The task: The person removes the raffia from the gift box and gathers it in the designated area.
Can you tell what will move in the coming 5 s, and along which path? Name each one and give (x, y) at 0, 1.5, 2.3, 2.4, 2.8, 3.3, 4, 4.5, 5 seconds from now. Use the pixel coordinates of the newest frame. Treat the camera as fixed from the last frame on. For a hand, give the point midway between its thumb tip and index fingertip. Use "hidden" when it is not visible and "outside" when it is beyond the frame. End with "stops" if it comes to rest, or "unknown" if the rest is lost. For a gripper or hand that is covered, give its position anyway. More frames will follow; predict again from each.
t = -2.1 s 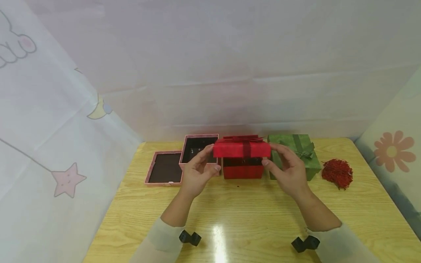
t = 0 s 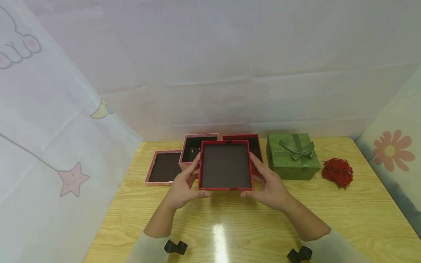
red gift box lid: (226, 166) (202, 188) (199, 196) (200, 197) (199, 198) (199, 198) (199, 198) (202, 200) (202, 200)
left hand: (199, 174) (177, 195) (175, 203) (176, 203) (177, 202) (177, 203) (177, 202) (174, 194) (181, 185)
right hand: (241, 175) (219, 196) (214, 203) (214, 204) (214, 204) (213, 204) (214, 202) (216, 198) (221, 193)

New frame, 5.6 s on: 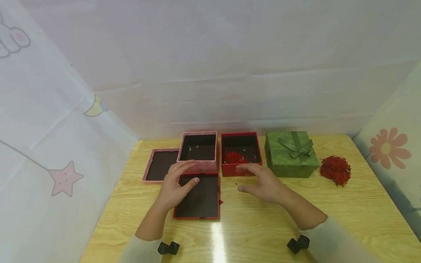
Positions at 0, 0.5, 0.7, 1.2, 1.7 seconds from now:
left hand: (192, 172) (208, 162) (212, 159) (218, 156) (219, 157)
right hand: (232, 179) (239, 160) (237, 154) (231, 150) (228, 153)

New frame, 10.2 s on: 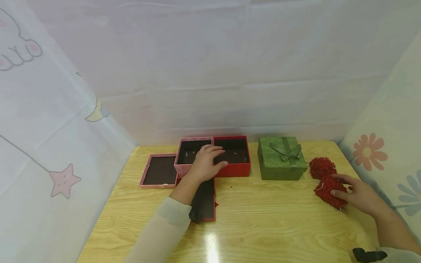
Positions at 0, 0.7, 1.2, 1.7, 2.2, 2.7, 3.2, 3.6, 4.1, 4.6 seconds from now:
green gift box lid with bow: (282, 153) (282, 153) (282, 153) (282, 153) (282, 154) (283, 155) (282, 153) (281, 150) (281, 146) (276, 143)
left hand: (220, 157) (234, 159) (245, 162) (256, 165) (260, 167) (260, 167) (258, 166) (256, 162) (252, 158) (243, 156)
right hand: (325, 183) (314, 170) (304, 162) (296, 162) (293, 161) (293, 163) (293, 161) (294, 157) (295, 158) (290, 154)

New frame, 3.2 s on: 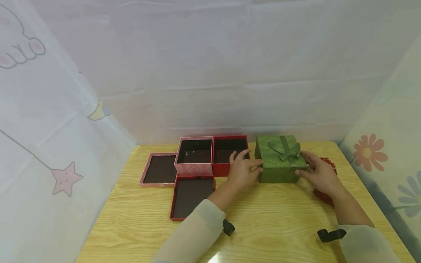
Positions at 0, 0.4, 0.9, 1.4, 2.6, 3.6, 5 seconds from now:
green gift box lid with bow: (281, 152) (280, 148) (278, 144) (273, 141) (262, 148) (249, 159) (240, 183)
left hand: (258, 165) (256, 162) (252, 158) (243, 155) (231, 153) (223, 166) (214, 192)
right hand: (293, 160) (294, 156) (295, 158) (290, 153) (283, 156) (265, 170) (254, 192)

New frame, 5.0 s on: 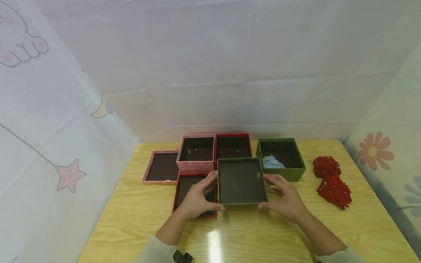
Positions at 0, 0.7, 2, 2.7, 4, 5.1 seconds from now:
green gift box lid with bow: (241, 181) (241, 187) (243, 191) (246, 194) stops
left hand: (216, 190) (217, 194) (219, 199) (222, 193) (241, 168) (262, 166)
right hand: (256, 191) (254, 195) (255, 199) (260, 192) (270, 158) (262, 160)

